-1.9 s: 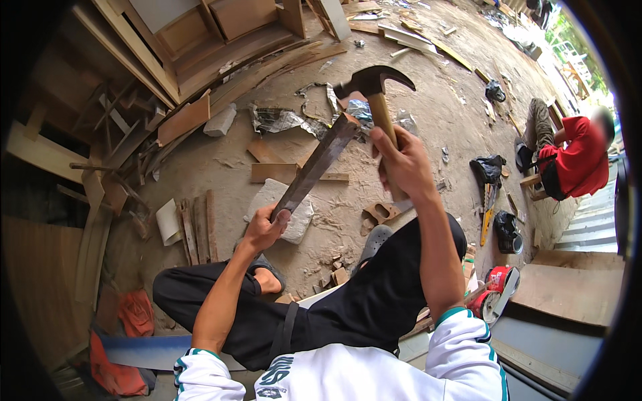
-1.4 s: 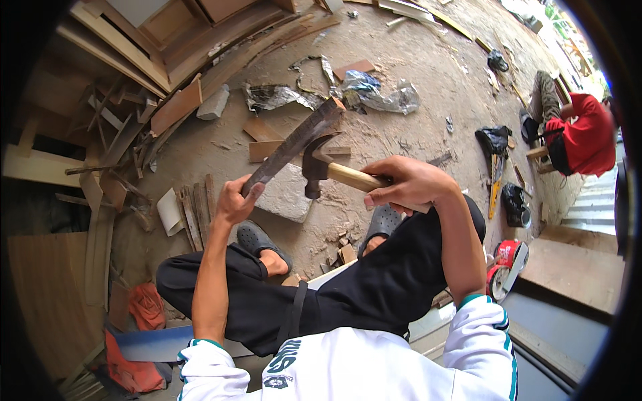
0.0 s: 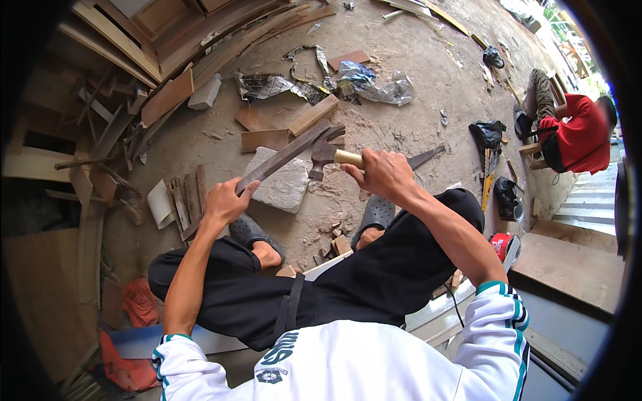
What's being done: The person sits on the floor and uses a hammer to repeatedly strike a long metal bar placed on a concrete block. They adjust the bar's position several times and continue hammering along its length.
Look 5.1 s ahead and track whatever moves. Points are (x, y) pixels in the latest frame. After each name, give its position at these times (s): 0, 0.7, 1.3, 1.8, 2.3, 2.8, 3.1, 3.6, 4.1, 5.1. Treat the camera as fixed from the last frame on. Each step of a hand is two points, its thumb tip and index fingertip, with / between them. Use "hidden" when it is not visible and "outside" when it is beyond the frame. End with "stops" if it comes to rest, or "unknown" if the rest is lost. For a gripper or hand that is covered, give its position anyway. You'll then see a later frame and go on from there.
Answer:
claw hammer with wooden handle: (344, 156) (340, 145) (336, 156) (397, 132) (394, 109) (380, 122) (368, 164) (331, 172) (322, 170) (317, 160)
long dark brown bar: (273, 164) (293, 156) (267, 118) (278, 136) (283, 130) (256, 175) (266, 203) (265, 203) stops
left hand: (258, 184)/(242, 188) (291, 165)/(281, 186) (285, 132)/(280, 137) (279, 144)/(279, 164) (269, 158)/(260, 162) (261, 182)/(248, 178) (271, 209)/(256, 202) (267, 206)/(254, 206) (265, 207)/(250, 211) (267, 210)/(253, 216)
right hand: (345, 169)/(371, 166) (337, 156)/(358, 165) (340, 165)/(363, 157) (396, 144)/(415, 153) (390, 127)/(397, 131) (374, 139)/(376, 144) (365, 178)/(369, 179) (329, 187)/(334, 182) (317, 180)/(326, 182) (312, 173)/(319, 174)

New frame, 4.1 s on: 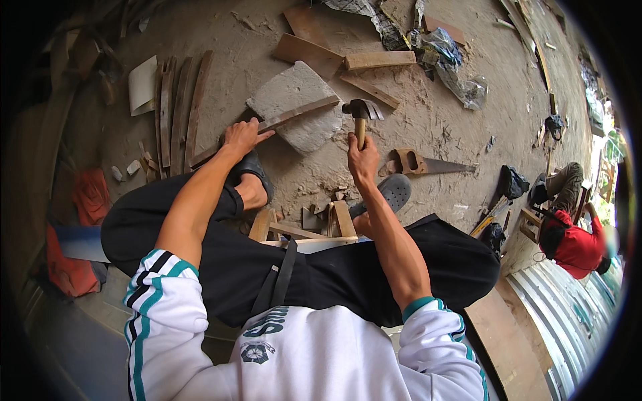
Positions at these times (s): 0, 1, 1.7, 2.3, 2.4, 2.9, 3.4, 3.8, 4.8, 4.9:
claw hammer with wooden handle: (361, 125) (364, 114) (365, 116) (352, 126) (360, 122) (361, 118) (360, 123) (355, 118) (378, 121) (378, 113)
long dark brown bar: (266, 126) (267, 129) (267, 129) (269, 130) (268, 131) (270, 130) (269, 131) (268, 130) (278, 119) (276, 120)
left hand: (273, 133)/(251, 130) (273, 138)/(251, 136) (273, 138)/(251, 139) (275, 138)/(252, 140) (274, 138)/(251, 140) (275, 138)/(253, 140) (276, 139)/(254, 143) (276, 138)/(253, 140) (278, 120)/(260, 138) (275, 123)/(259, 140)
right hand: (351, 135)/(357, 139) (351, 126)/(357, 130) (355, 124)/(360, 131) (346, 136)/(353, 141) (349, 131)/(355, 136) (344, 126)/(352, 132) (347, 131)/(352, 136) (341, 126)/(348, 131) (368, 129)/(369, 138) (368, 122)/(370, 131)

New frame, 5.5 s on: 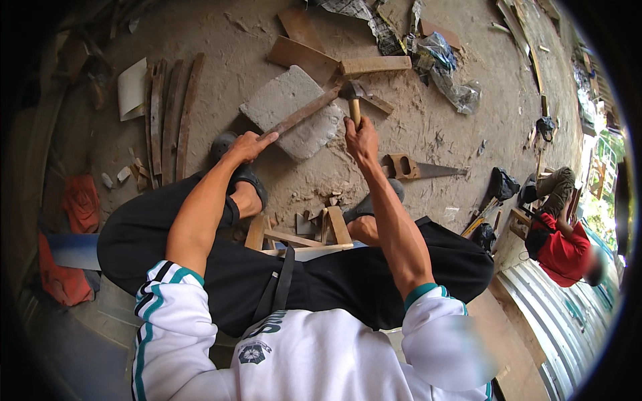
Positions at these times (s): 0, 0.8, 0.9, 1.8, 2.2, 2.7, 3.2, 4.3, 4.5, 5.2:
claw hammer with wooden handle: (355, 106) (354, 108) (358, 102) (372, 109) (456, 159) (474, 234) (478, 265) (467, 206) (467, 201) (469, 193)
long dark brown bar: (278, 130) (280, 129) (277, 128) (284, 123) (332, 115) (420, 158) (455, 178) (420, 157) (412, 154) (411, 160)
left hand: (277, 135)/(256, 154) (280, 134)/(259, 147) (278, 132)/(256, 147) (284, 130)/(258, 150) (329, 127)/(317, 125) (406, 163)/(396, 162) (433, 172)/(399, 157) (411, 164)/(377, 153) (408, 164)/(374, 157) (410, 170)/(373, 162)
right hand: (346, 118)/(355, 122) (349, 115)/(357, 119) (350, 111)/(358, 117) (366, 117)/(370, 129) (447, 168)/(448, 179) (471, 257)/(462, 244) (476, 286)/(465, 271) (461, 208)/(465, 220) (463, 203)/(466, 217) (464, 194)/(463, 209)

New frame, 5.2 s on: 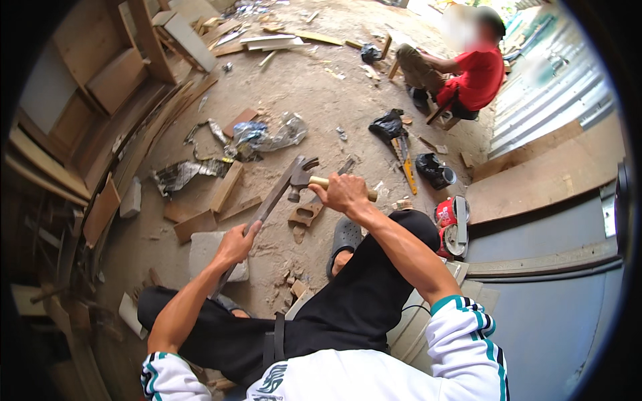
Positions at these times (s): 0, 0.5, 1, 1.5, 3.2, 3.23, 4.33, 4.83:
claw hammer with wooden handle: (317, 181) (301, 186) (297, 201) (316, 211) (351, 196) (350, 186) (377, 137) (384, 140)
long dark brown bar: (261, 217) (245, 198) (231, 180) (264, 175) (288, 182) (288, 183) (309, 199) (309, 196)
left hand: (260, 223)/(251, 241) (253, 197)/(249, 216) (251, 192)/(248, 195) (286, 199)/(280, 200) (293, 184)/(297, 198) (292, 183)/(298, 199) (305, 219)/(300, 231) (304, 218)/(296, 220)
right hand: (310, 188)/(335, 190) (295, 192)/(320, 193) (296, 211)/(319, 198) (314, 222)/(336, 207) (355, 203)/(373, 199) (354, 198)/(373, 194) (354, 143)/(358, 145) (364, 146)/(365, 149)

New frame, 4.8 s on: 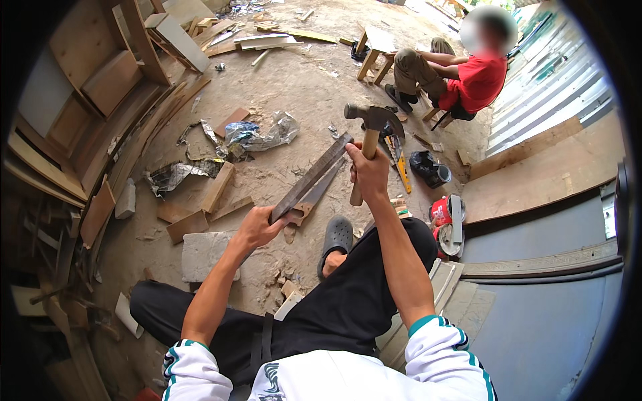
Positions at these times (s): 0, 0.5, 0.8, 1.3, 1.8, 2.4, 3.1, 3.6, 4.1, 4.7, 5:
claw hammer with wooden handle: (371, 139) (375, 142) (374, 142) (366, 140) (383, 136) (391, 143) (339, 122) (238, 169) (198, 210) (219, 178) (249, 196)
long dark brown bar: (294, 196) (295, 196) (294, 196) (285, 192) (306, 203) (317, 189) (269, 194) (196, 259) (167, 320) (154, 318) (154, 318)
left hand: (290, 219)/(282, 220) (288, 215)/(276, 215) (288, 214)/(276, 216) (280, 206)/(285, 224) (298, 218)/(301, 226) (298, 202)/(298, 212) (253, 238)/(240, 240) (199, 282)/(195, 289) (178, 337)/(167, 342) (197, 274)/(182, 272) (207, 241)/(196, 236)
right hand: (350, 145)/(351, 148) (355, 150)/(356, 152) (356, 151)/(358, 155) (350, 147)/(352, 153) (357, 134)/(369, 139) (371, 134)/(374, 142) (314, 119)/(317, 124) (227, 183)/(240, 184) (203, 223)/(212, 218) (224, 194)/(236, 188) (264, 199)/(268, 190)

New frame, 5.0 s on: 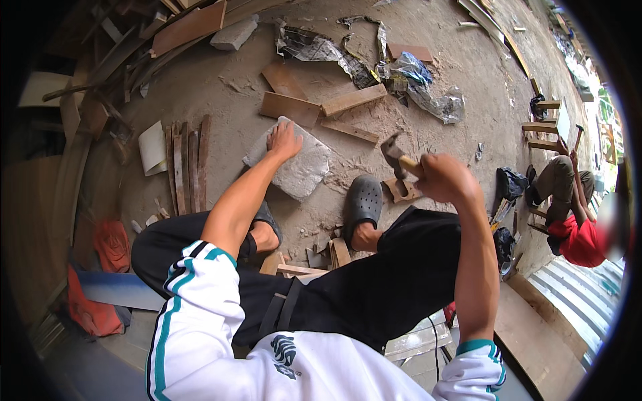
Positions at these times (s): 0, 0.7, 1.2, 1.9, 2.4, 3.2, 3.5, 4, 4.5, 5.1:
claw hammer with wooden handle: (407, 163) (392, 160) (394, 159) (391, 155) (389, 168) (419, 178) (423, 175) (410, 195) (392, 188) (361, 157)
flat reddish-brown board: (290, 108) (291, 111) (289, 84) (279, 82) (205, 118) stops
short thin wooden stick: (350, 131) (350, 131) (350, 131) (350, 131) (350, 131) (344, 134) (342, 134) (292, 150) (306, 150) (312, 149)
left hand: (299, 137)/(291, 122) (292, 116)/(298, 109) (291, 95)/(287, 86) (279, 86)/(261, 81) (258, 111)/(254, 102) (344, 127)/(336, 138) (346, 138)/(334, 130) (295, 156)/(299, 142) (315, 151)/(315, 140) (315, 135)/(308, 137)
right hand: (421, 184)/(430, 178) (411, 178)/(418, 169) (412, 178)/(418, 170) (406, 178)/(415, 166) (404, 189)/(413, 174) (430, 205)/(441, 193) (430, 200)/(439, 189) (417, 217)/(428, 207) (392, 206)/(405, 201) (355, 168)/(362, 174)

